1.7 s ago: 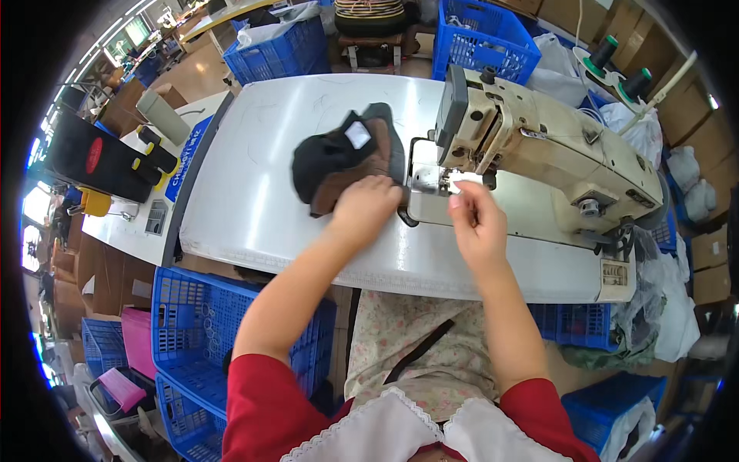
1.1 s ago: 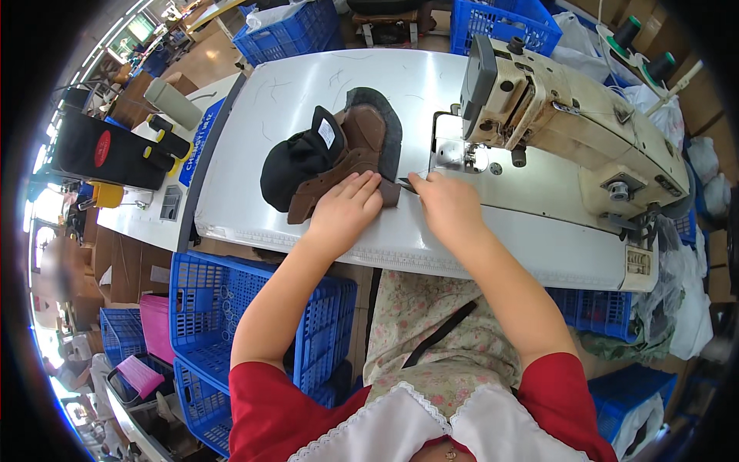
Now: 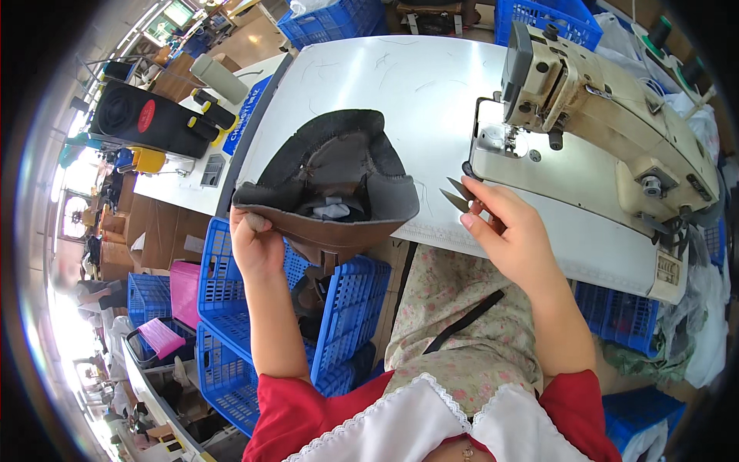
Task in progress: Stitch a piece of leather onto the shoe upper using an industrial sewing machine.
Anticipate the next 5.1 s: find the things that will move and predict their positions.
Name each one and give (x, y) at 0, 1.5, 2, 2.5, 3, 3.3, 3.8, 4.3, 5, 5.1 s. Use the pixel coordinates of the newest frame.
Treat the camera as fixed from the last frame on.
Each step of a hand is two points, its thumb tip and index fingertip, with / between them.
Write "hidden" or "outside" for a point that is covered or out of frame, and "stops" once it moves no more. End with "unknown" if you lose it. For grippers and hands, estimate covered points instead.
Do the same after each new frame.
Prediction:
brown shoe upper with black lining: (333, 191) (326, 205) (335, 208) (338, 216) (263, 275) stops
thread snips: (464, 199) (440, 224) (456, 223) (482, 176) (513, 150) hidden hidden hidden (658, 255) hidden
brown shoe upper with black lining: hidden hidden hidden hidden hidden (387, 434) (396, 418) (393, 429) (354, 291) (405, 282)
left hand: (263, 227)/(255, 192) (261, 249)/(250, 218) (263, 251)/(251, 216) (257, 256)/(246, 230) (300, 415)/(304, 417) (405, 414)/(402, 415) (396, 395)/(398, 410) (370, 444)/(376, 435) (286, 274)/(301, 247) (332, 246)/(356, 223)
right hand: (469, 219)/(467, 182) (457, 240)/(451, 213) (466, 238)/(461, 216) (481, 189)/(485, 170) (510, 164)/(508, 145) (511, 129)/(511, 118) (526, 122)/(525, 98) (519, 150)/(517, 130) (661, 260)/(661, 250) (659, 265)/(661, 254)

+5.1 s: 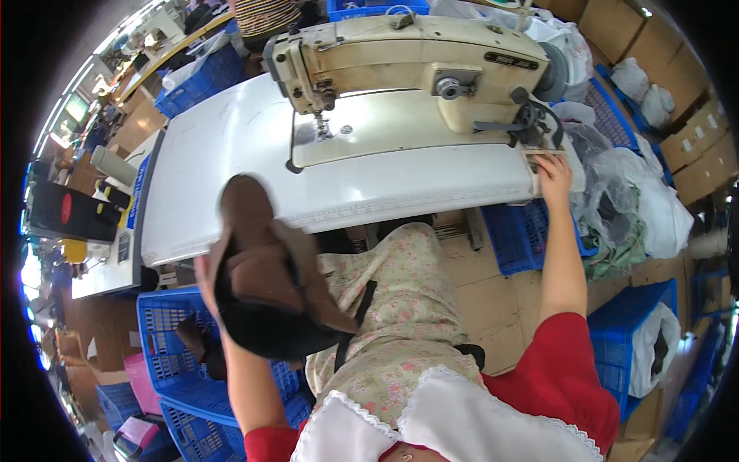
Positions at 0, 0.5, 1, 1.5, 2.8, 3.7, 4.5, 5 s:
brown shoe upper with black lining: (268, 277) (364, 276) (371, 303) (373, 308) (337, 285) (363, 270) (344, 272) (290, 197)
curved dark gray leather strip: hidden hidden hidden hidden hidden (440, 186) (389, 215) (438, 135)
left hand: (199, 263)/(218, 244) (305, 213)/(347, 212) (356, 214)/(369, 225) (385, 216)/(376, 241) (311, 204)/(307, 230) (351, 186)/(342, 215) (324, 224)/(343, 231) (295, 168)/(294, 159)
right hand: (540, 168)/(537, 157) (404, 228)/(389, 213) (385, 274)/(365, 258) (362, 285)/(343, 279) (557, 122)/(565, 124) (469, 215)/(447, 199) (388, 261)/(398, 245) (439, 177)/(442, 156)

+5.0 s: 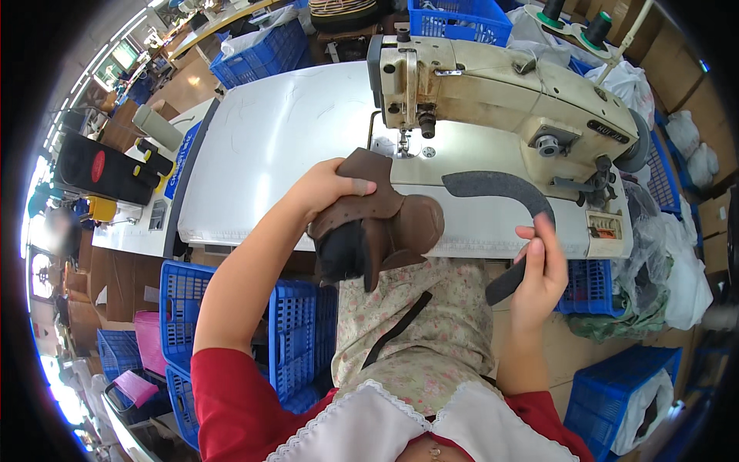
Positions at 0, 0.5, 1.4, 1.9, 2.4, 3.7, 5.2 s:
brown shoe upper with black lining: (369, 222) (371, 215) (365, 210) (364, 209) (365, 208) (366, 205) (361, 200)
curved dark gray leather strip: (533, 199) (444, 193) (409, 238) (409, 242) (403, 245) (415, 218) (409, 217)
left hand: (376, 188)/(371, 172) (383, 182)/(373, 175) (378, 172)/(368, 163) (381, 173)/(368, 168) (382, 171)/(369, 169) (379, 151)/(366, 155) (382, 150)/(365, 146)
right hand: (525, 242)/(530, 219) (436, 205)/(443, 188) (412, 190)/(421, 187) (415, 180)/(424, 179) (417, 180)/(421, 186) (420, 152)/(419, 148) (415, 151)/(414, 149)

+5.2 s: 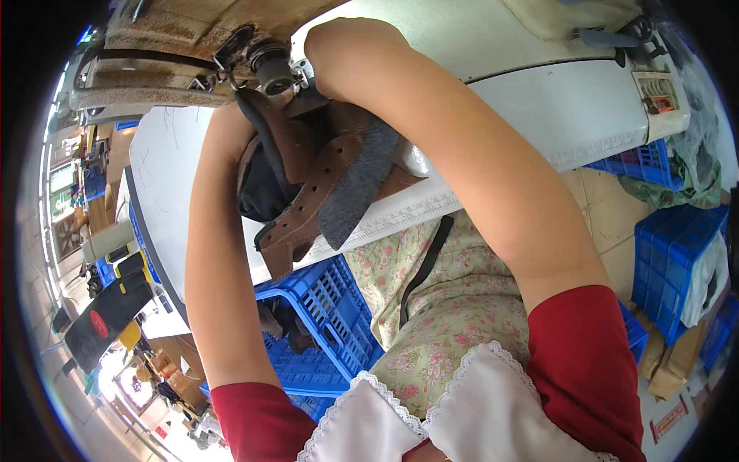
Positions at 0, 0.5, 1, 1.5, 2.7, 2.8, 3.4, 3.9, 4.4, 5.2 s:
brown shoe upper with black lining: (303, 176) (301, 172) (301, 172) (297, 179) (303, 172) (302, 170) (292, 159) (282, 144) (275, 136) (267, 142)
curved dark gray leather strip: (372, 164) (373, 164) (374, 163) (371, 169) (379, 165) (376, 164) (369, 160) (350, 159) (328, 168) (306, 142)
left hand: (288, 96)/(272, 100) (280, 97)/(270, 93) (290, 95)/(274, 94) (290, 99)/(275, 102) (285, 121)/(271, 117) (284, 122)/(270, 119) (272, 101)/(265, 99) (280, 80)/(261, 66) (262, 73)/(254, 65) (360, 203)/(356, 166)
right hand: (327, 72)/(326, 69) (327, 72)/(325, 66) (327, 72)/(326, 64) (326, 71)/(323, 66) (339, 76)/(330, 83) (340, 75)/(330, 80) (336, 73)/(330, 78) (339, 76)/(333, 74) (337, 90)/(328, 85) (322, 83)/(342, 75)

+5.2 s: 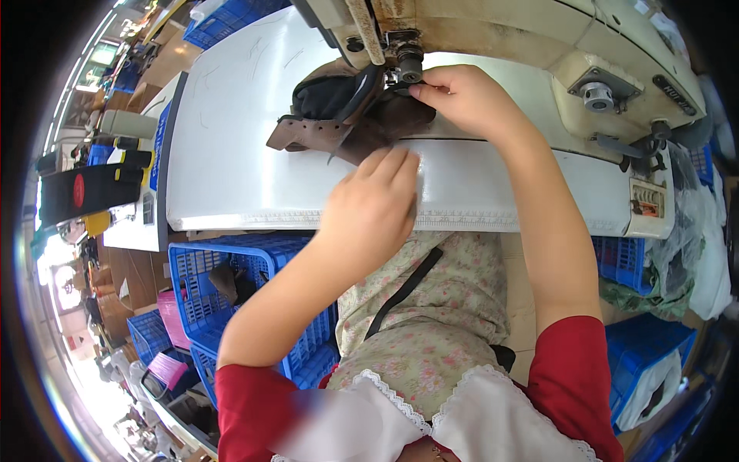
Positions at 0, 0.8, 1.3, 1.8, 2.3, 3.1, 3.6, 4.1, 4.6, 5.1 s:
brown shoe upper with black lining: (346, 113) (326, 109) (328, 98) (331, 84) (328, 79) (332, 70) (331, 68) (334, 66) (333, 74) (334, 68)
curved dark gray leather strip: (375, 129) (401, 126) (408, 137) (399, 122) (396, 119) (396, 122) (390, 122) (389, 115) (377, 119) (379, 133)
left hand: (402, 190)/(414, 161) (386, 144)/(393, 120) (390, 144)/(398, 118) (382, 130)/(394, 109) (375, 126)/(388, 109) (367, 121)/(387, 105) (360, 113)/(386, 100) (360, 107)/(384, 93) (351, 170)/(363, 151) (343, 128)/(370, 104)
right hand: (414, 94)/(425, 97) (431, 127)/(414, 110) (435, 130)/(411, 111) (434, 122)/(409, 105) (426, 123)/(408, 107) (421, 129)/(406, 109) (414, 127)/(400, 114) (409, 125)/(398, 109) (404, 133)/(394, 117) (404, 143)/(394, 126)

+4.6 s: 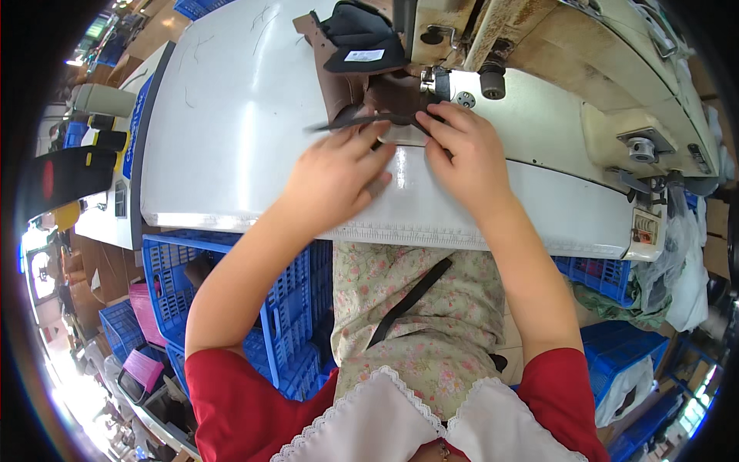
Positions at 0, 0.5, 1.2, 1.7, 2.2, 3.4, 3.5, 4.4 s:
brown shoe upper with black lining: (360, 60) (363, 53) (358, 53) (356, 50) (349, 47) (333, 63) (333, 62) (343, 64)
curved dark gray leather strip: (404, 119) (404, 136) (407, 136) (407, 124) (409, 116) (427, 103) (426, 104) (402, 110)
left hand: (370, 174)/(387, 154) (363, 124)/(399, 102) (372, 123)/(397, 107) (373, 119)/(400, 99) (374, 114)/(398, 91) (391, 123)/(396, 96) (388, 124)/(395, 97) (322, 108)/(354, 84)
right hand: (432, 139)/(424, 120) (430, 150)/(422, 129) (429, 147)/(424, 127) (429, 149)/(427, 124) (427, 149)/(425, 123) (423, 142)/(435, 112) stops

